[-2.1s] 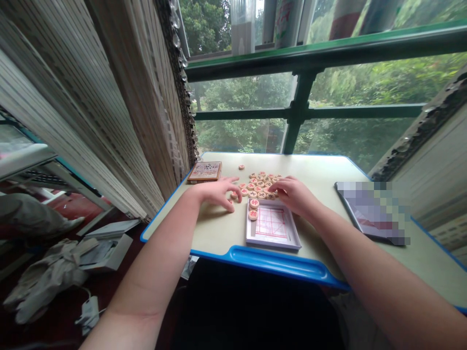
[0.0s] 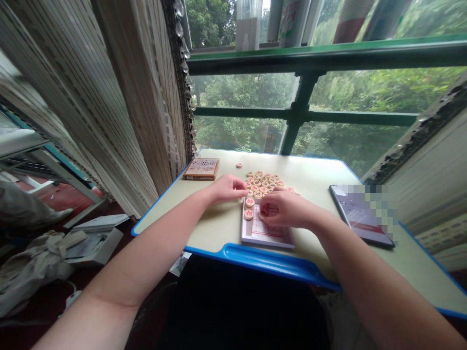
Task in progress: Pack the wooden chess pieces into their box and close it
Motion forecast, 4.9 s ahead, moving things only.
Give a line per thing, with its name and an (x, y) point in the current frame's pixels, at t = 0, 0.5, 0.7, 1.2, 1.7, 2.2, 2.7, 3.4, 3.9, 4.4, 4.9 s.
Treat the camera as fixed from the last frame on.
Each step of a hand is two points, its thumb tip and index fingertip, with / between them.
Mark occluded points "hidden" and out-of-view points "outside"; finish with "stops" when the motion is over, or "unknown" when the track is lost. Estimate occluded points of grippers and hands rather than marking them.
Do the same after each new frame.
round wooden chess piece with red character: (244, 193) (246, 192) (249, 191) (252, 201) (249, 202) (248, 201) hidden hidden (249, 202) stops
round wooden chess piece with red character: (263, 211) (262, 214) (259, 219) (258, 218) (258, 216) (249, 211) stops
left hand: (249, 194)/(247, 196) (249, 192)/(249, 191) (253, 191)/(254, 191) (251, 202)/(256, 203) (246, 200)/(253, 202) (243, 197)/(253, 201) (250, 200)/(254, 203) (246, 198)/(253, 203) (240, 186)/(249, 190) (241, 184)/(248, 187) (230, 164)/(235, 161)
right hand: (266, 216)/(268, 217) (265, 219)/(266, 219) (264, 222)/(264, 224) (262, 221)/(261, 222) (262, 219)/(263, 221) (251, 215)/(249, 215) (250, 213)/(248, 214) (248, 214)/(250, 214) (263, 190)/(261, 194) (267, 186)/(261, 182) (251, 166)/(247, 164)

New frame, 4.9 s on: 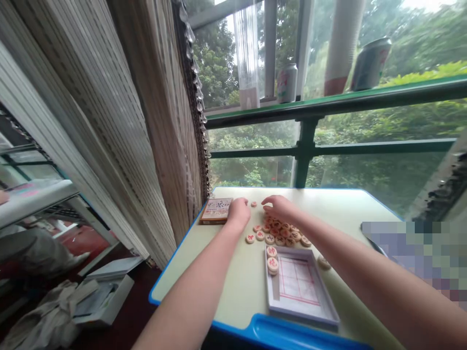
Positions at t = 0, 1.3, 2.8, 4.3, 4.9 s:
round wooden chess piece with red character: (254, 204) (286, 275) (274, 289) hidden hidden
round wooden chess piece with red character: hidden (263, 246) (255, 282) (269, 277) (272, 279)
left hand: (245, 205)/(248, 200) (274, 246)/(273, 249) (272, 286)/(263, 287) (270, 283)/(260, 286) (272, 284)/(259, 285)
right hand: (266, 206)/(261, 203) (287, 280)/(282, 271) (278, 290)/(282, 288) (276, 286)/(279, 285) (281, 264)/(280, 255)

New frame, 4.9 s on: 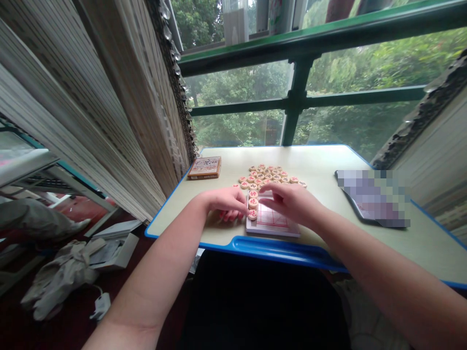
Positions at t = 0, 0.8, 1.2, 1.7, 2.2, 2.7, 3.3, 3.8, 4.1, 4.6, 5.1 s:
left hand: (251, 215)/(240, 217) (255, 166)/(248, 177) (246, 161)/(252, 167) (233, 189)/(251, 165) (240, 184)/(249, 177) (246, 185)/(249, 180) (248, 184)/(247, 185) (239, 188)/(246, 186) (245, 178)/(248, 177) (259, 178)/(260, 174) (269, 181)/(269, 175)
right hand: (260, 200)/(260, 195) (284, 172)/(283, 176) (276, 179)/(270, 181) (274, 182)/(267, 185) (273, 180)/(268, 185) (277, 189)/(267, 191) (273, 188)/(266, 192) (303, 177)/(296, 169) (294, 177)/(287, 174) (273, 177)/(267, 186) (267, 176)/(265, 176)

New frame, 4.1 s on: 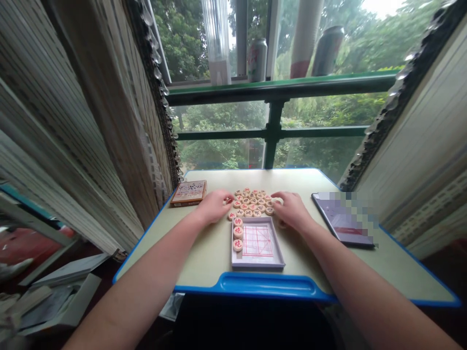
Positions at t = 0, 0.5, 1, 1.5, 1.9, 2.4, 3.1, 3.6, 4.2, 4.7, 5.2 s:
round wooden chess piece: hidden hidden (252, 203) (252, 200) (251, 199) (269, 201) hidden hidden hidden hidden hidden
round wooden chess piece with red character: hidden hidden hidden hidden hidden hidden hidden hidden (254, 190) (250, 175) hidden
left hand: (230, 203)/(233, 202) (244, 204)/(245, 199) (254, 208)/(253, 201) (253, 208)/(252, 202) (251, 205)/(248, 199) (227, 197)/(233, 197) (227, 216)/(236, 211) (237, 206)/(237, 203) (238, 198)/(240, 191) (237, 188)/(236, 182) (229, 196)/(233, 198)
right hand: (276, 200)/(270, 197) (257, 202)/(252, 211) (252, 203)/(250, 203) (254, 202)/(252, 200) (251, 204)/(251, 198) (270, 198)/(269, 198) (283, 194)/(282, 193) (280, 194)/(271, 192) (255, 188)/(253, 189) (245, 174)/(245, 172) (259, 206)/(255, 212)

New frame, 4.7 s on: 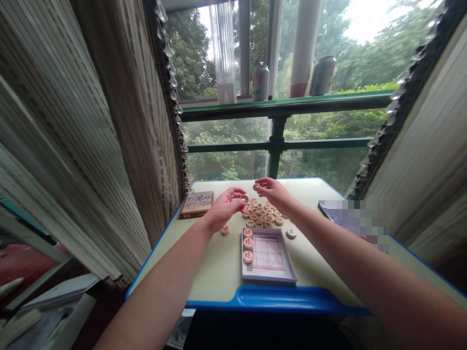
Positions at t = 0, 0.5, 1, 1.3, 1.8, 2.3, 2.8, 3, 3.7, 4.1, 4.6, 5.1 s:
open white box tray: (267, 256) (267, 256) (267, 256) (270, 244) (266, 244) stops
round wooden chess piece with red character: (248, 257) (248, 257) (248, 257) (248, 257) (248, 257) (248, 257) (250, 244) stops
round wooden chess piece with red character: (225, 229) (224, 231) (249, 237) (252, 229) (248, 225) stops
left hand: (248, 200)/(246, 194) (239, 208)/(243, 210) (252, 242)/(255, 236) (256, 234)/(257, 228) (250, 225)/(251, 222) (252, 227)/(254, 224) (250, 228)/(240, 230) stops
right hand: (253, 187)/(252, 184) (269, 218)/(266, 224) (270, 228)/(262, 230) (267, 221)/(260, 222) (260, 220)/(258, 220) (251, 230)/(251, 224) (253, 246)/(253, 245) (253, 245)/(252, 244) (252, 244)/(250, 247) (253, 243)/(251, 245) (260, 233)/(253, 234) (257, 231)/(254, 231)

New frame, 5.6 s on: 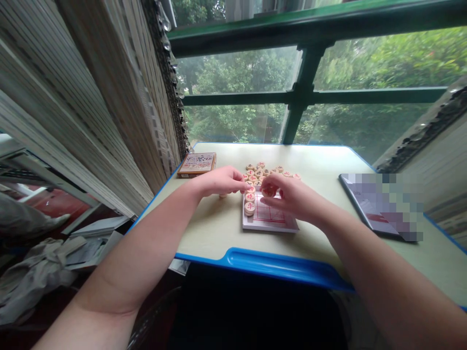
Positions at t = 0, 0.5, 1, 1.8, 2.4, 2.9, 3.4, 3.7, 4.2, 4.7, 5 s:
round wooden chess piece with red character: (269, 192) (268, 204) (261, 216) (255, 219) (250, 220) stops
left hand: (256, 191)/(241, 192) (255, 191)/(241, 194) (256, 193)/(243, 199) (258, 196)/(244, 202) (257, 193)/(244, 200) (258, 194)/(244, 200) (256, 194)/(243, 199) (252, 186)/(243, 192) (239, 178)/(249, 179) (250, 171)/(254, 166) (258, 169)/(260, 174)
right hand: (264, 198)/(262, 192) (267, 204)/(264, 198) (265, 218)/(268, 217) (264, 215)/(264, 214) (261, 217)/(262, 217) (257, 214)/(261, 215) (254, 218)/(258, 216) (260, 196)/(265, 201) (279, 180)/(269, 183) (317, 171)/(307, 162) (302, 178)/(292, 172)

